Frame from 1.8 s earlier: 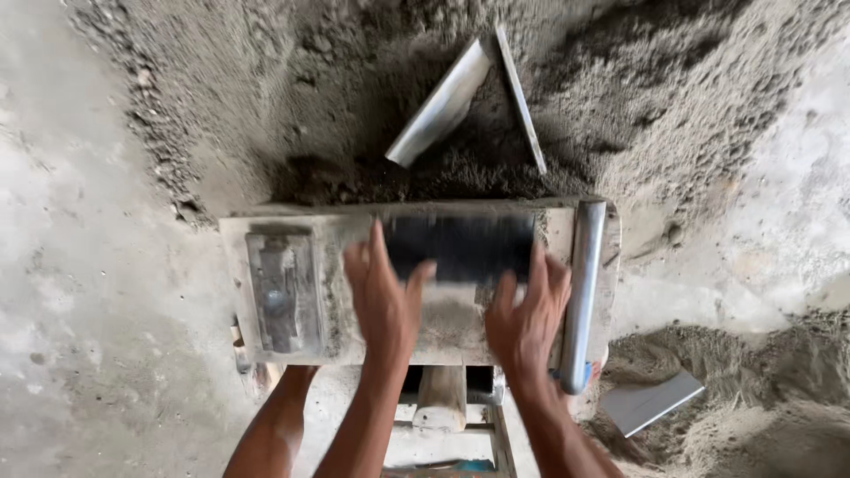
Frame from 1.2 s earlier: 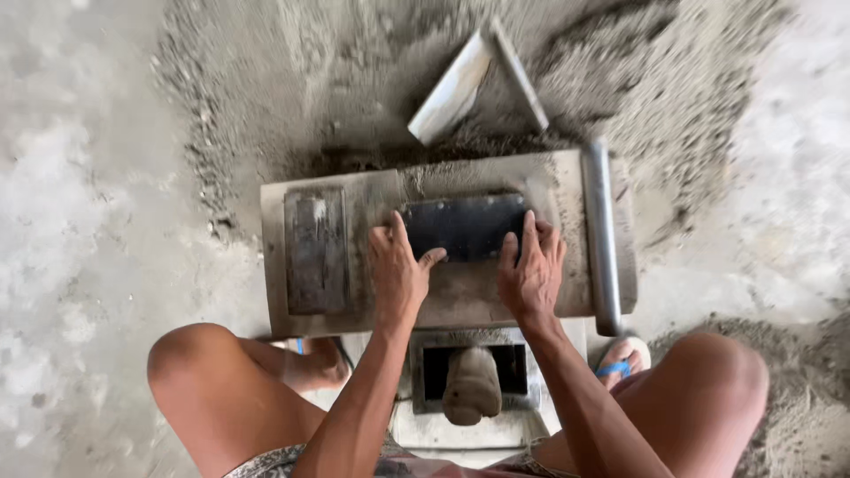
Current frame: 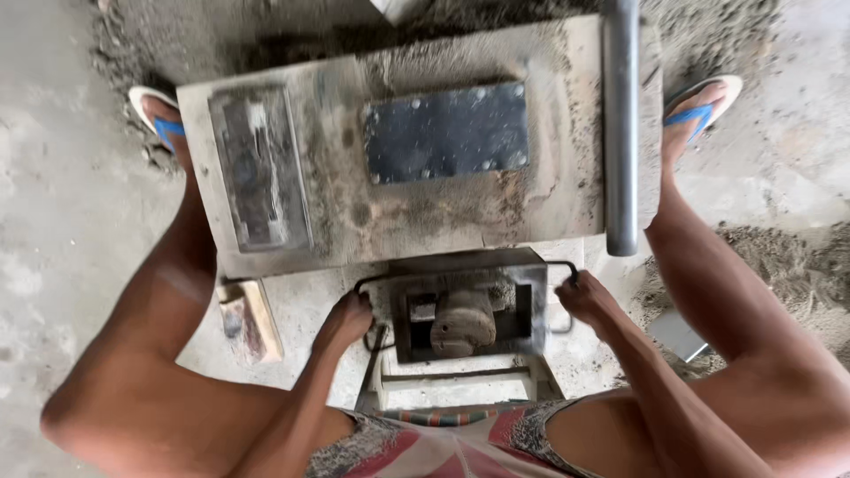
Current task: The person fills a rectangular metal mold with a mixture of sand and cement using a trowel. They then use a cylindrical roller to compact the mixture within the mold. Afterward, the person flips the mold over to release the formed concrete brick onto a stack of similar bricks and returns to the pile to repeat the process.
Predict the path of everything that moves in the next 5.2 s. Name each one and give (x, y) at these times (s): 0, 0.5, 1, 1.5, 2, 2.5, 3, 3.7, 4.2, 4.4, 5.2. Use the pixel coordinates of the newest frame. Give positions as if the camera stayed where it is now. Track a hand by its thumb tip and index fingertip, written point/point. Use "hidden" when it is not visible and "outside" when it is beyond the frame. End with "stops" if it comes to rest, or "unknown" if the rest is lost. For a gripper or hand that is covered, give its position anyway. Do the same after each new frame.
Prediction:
rectangular metal mold with handles: (467, 312) (439, 188) (458, 128) stops
metal scraper blade: (396, 8) (396, 8) (396, 8) outside outside outside outside outside outside (461, 52) (372, 68)
metal scraper blade: outside outside outside outside outside outside outside outside outside (563, 158) outside
left hand: (366, 313)/(362, 309) (245, 165)/(281, 207) outside outside outside outside outside outside outside (365, 56)/(394, 49) (380, 173)/(348, 127)
right hand: (564, 296)/(568, 294) (646, 122)/(607, 128) outside outside outside outside outside outside (570, 13)/(556, 47) (639, 155)/(618, 174) (607, 50)/(590, 58)

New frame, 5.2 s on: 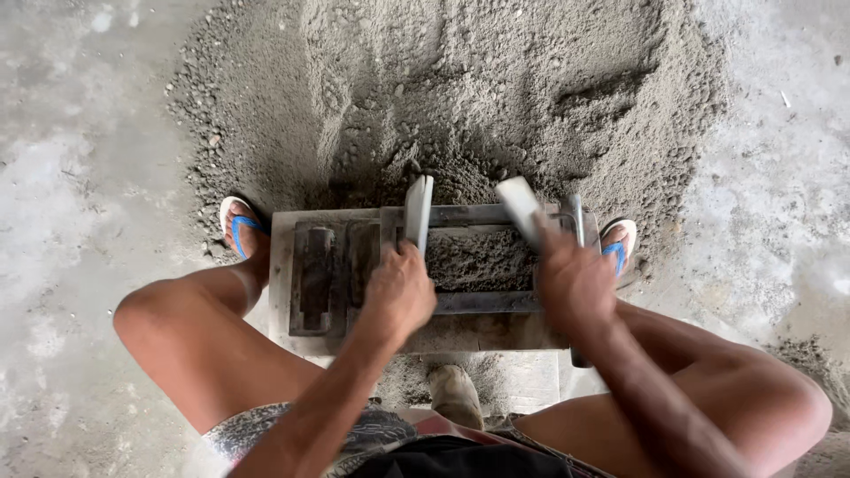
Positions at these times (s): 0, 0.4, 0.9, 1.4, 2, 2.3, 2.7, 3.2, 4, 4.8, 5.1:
metal scraper blade: (417, 218) (474, 217) (425, 108) (404, 134) (394, 116) (388, 158) (434, 228) (499, 238) (459, 130) (433, 150) (433, 150)
metal scraper blade: (526, 215) (492, 357) (477, 167) (474, 169) (456, 175) (451, 197) (515, 223) (481, 277) (518, 132) hidden hidden
wooden tamper block: hidden hidden hidden hidden hidden hidden hidden hidden hidden (249, 407) (228, 393)
left hand: (425, 289)/(407, 257) (436, 240)/(449, 230) (411, 133)/(411, 117) (388, 141)/(387, 133) (383, 130)/(382, 120) (387, 192)/(376, 180) (441, 295)/(429, 269) (441, 241)/(499, 235) (450, 144)/(443, 143) (286, 392)/(253, 390) (250, 386)/(226, 379)
right hand: (557, 250)/(550, 250) (543, 328)/(527, 340) (508, 166)/(498, 166) (483, 157)/(483, 165) (462, 166)/(467, 172) (503, 193)/(480, 196) (541, 276)/(528, 243) (523, 268)/(523, 273) (534, 162)/(543, 141) (148, 375)/(150, 361) (149, 342)/(151, 334)

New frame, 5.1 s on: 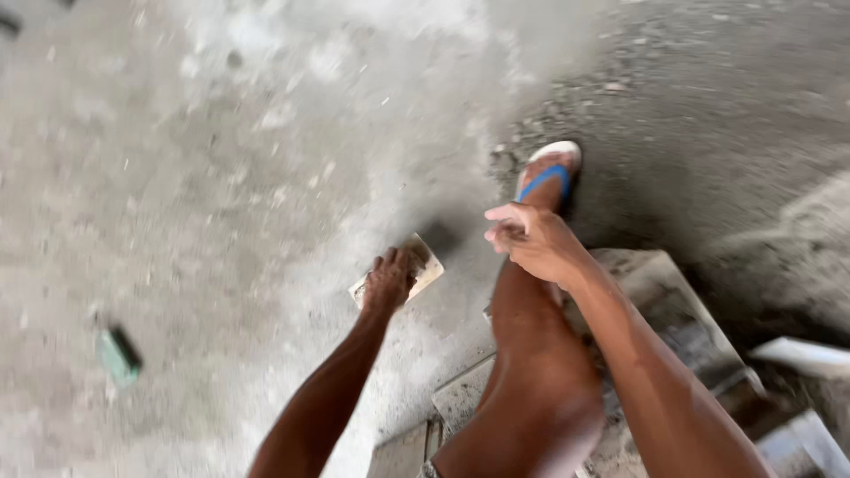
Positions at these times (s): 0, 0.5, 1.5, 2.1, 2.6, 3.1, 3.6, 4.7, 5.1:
wooden tamper block: (397, 275) outside outside outside outside outside outside (845, 427) (439, 264)
left hand: (416, 292)/(408, 264) outside outside outside outside outside outside outside (450, 288)/(454, 245)
right hand: (501, 242)/(491, 225) outside outside outside outside outside outside outside (467, 271)/(473, 247)

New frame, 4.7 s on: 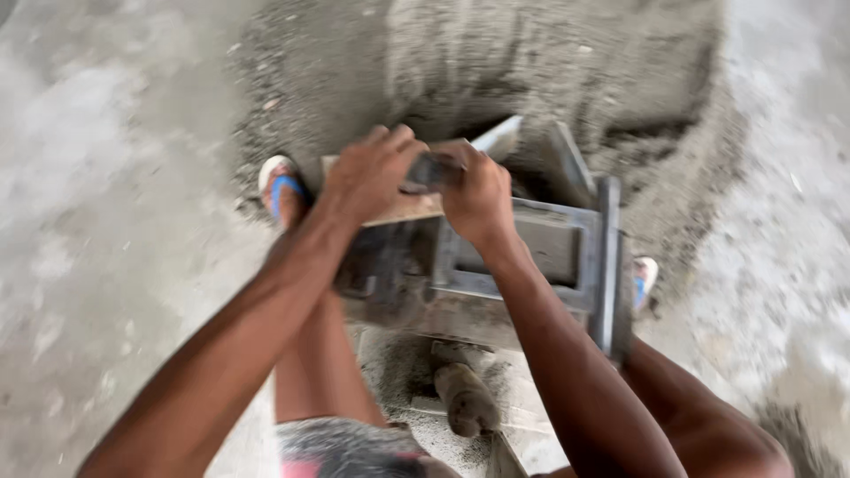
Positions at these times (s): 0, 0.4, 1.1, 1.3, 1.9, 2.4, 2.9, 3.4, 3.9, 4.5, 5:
wooden tamper block: (398, 183) (233, 283) hidden hidden hidden hidden hidden hidden hidden (279, 335) (279, 335)
wide flat metal trowel: hidden hidden hidden hidden outside outside outside outside outside (733, 280) (578, 262)
left hand: (427, 203)/(424, 157) (235, 302)/(209, 273) (484, 207)/(483, 172) (569, 267)/(589, 239) outside outside outside outside (753, 264)/(748, 242) (527, 239)/(535, 213) (508, 228)/(514, 200)
right hand: (449, 189)/(437, 158) (217, 281)/(213, 263) (551, 257)/(547, 235) (589, 278)/(616, 258) outside outside outside outside (837, 434)/(849, 441) (654, 307)/(667, 310) (554, 273)/(600, 248)

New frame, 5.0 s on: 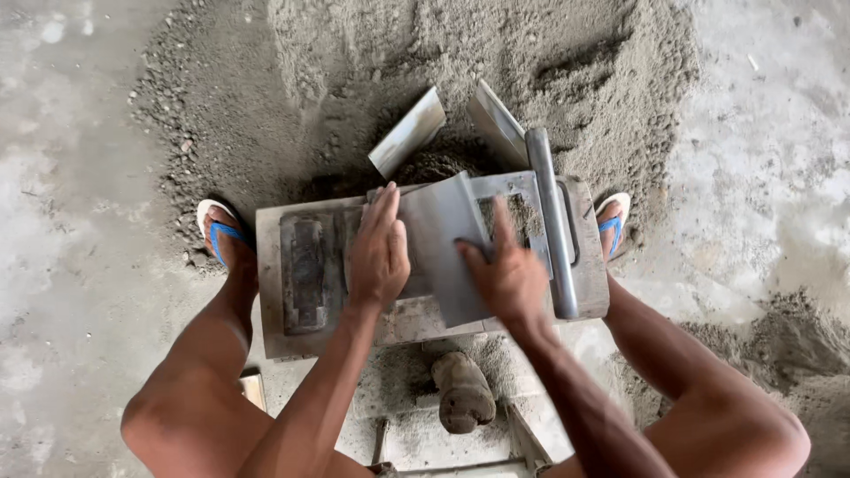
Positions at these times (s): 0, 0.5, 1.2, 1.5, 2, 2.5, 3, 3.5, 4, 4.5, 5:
wide flat metal trowel: (449, 250) (585, 174) (487, 217) (436, 218) (548, 224) (583, 224) outside (822, 413) hidden hidden hidden
dark metal press lid: (309, 272) (309, 272) (309, 272) (309, 272) (309, 272) (309, 272) (309, 272) (309, 272) (309, 272) (311, 270) (442, 231)
left hand: (396, 227)/(397, 195) (418, 227)/(417, 194) (383, 229)/(391, 194) (273, 237)/(275, 194) (418, 225)/(415, 191) (418, 223)/(417, 189) (806, 307)/(779, 307) (849, 364)/(823, 350) (517, 232)/(512, 239) (331, 250)/(301, 267) (487, 256)/(462, 217)
right hand: (463, 252)/(500, 210) (586, 210)/(607, 196) (489, 235)/(516, 233) (458, 233)/(495, 227) (542, 244)/(592, 211) (569, 255)/(601, 241) outside (773, 421)/(800, 409) (527, 245)/(526, 237) (491, 248)/(485, 233) (595, 245)/(588, 255)

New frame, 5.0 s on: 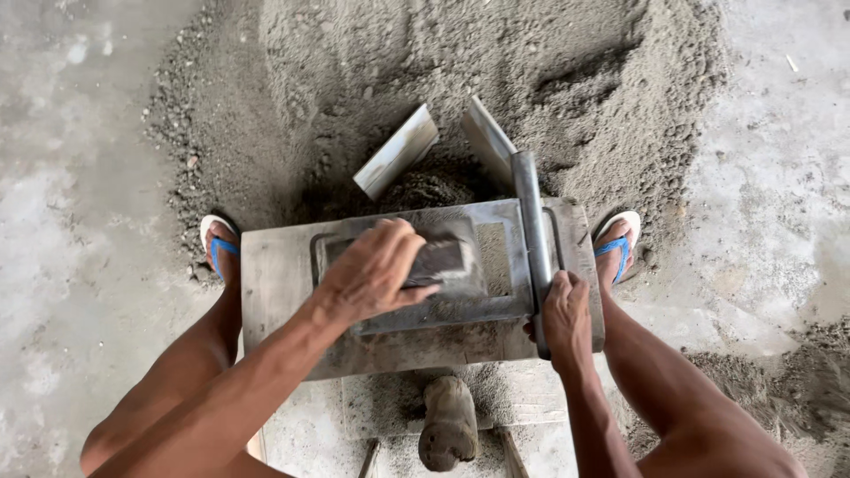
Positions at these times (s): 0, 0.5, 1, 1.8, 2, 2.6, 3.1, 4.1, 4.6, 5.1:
cylindrical metal roller: (535, 252) (538, 253) (559, 325) (446, 330) (452, 328) (458, 333) (482, 322) (468, 315) (586, 314) (574, 291)
dark metal press lid: (405, 262) (442, 262) (437, 262) (432, 254) (426, 268) (422, 270) (431, 264) (426, 271) (433, 264) (433, 264)
left hand: (437, 297)/(415, 253) (470, 293)/(452, 255) (483, 292)/(465, 233) (410, 319)/(393, 243) (409, 324)/(387, 247) (410, 329)/(385, 247) (415, 317)/(391, 242) (408, 320)/(385, 247) (347, 235)/(324, 214) (321, 240)/(326, 265)
right hand: (565, 281)/(563, 288) (569, 279)/(569, 278) (579, 300)/(583, 283) (426, 305)/(429, 351) (434, 307)/(439, 332) (443, 318)/(454, 331) (459, 304)/(475, 330) (447, 283)/(449, 314) (582, 282)/(568, 317) (580, 331)/(601, 358)

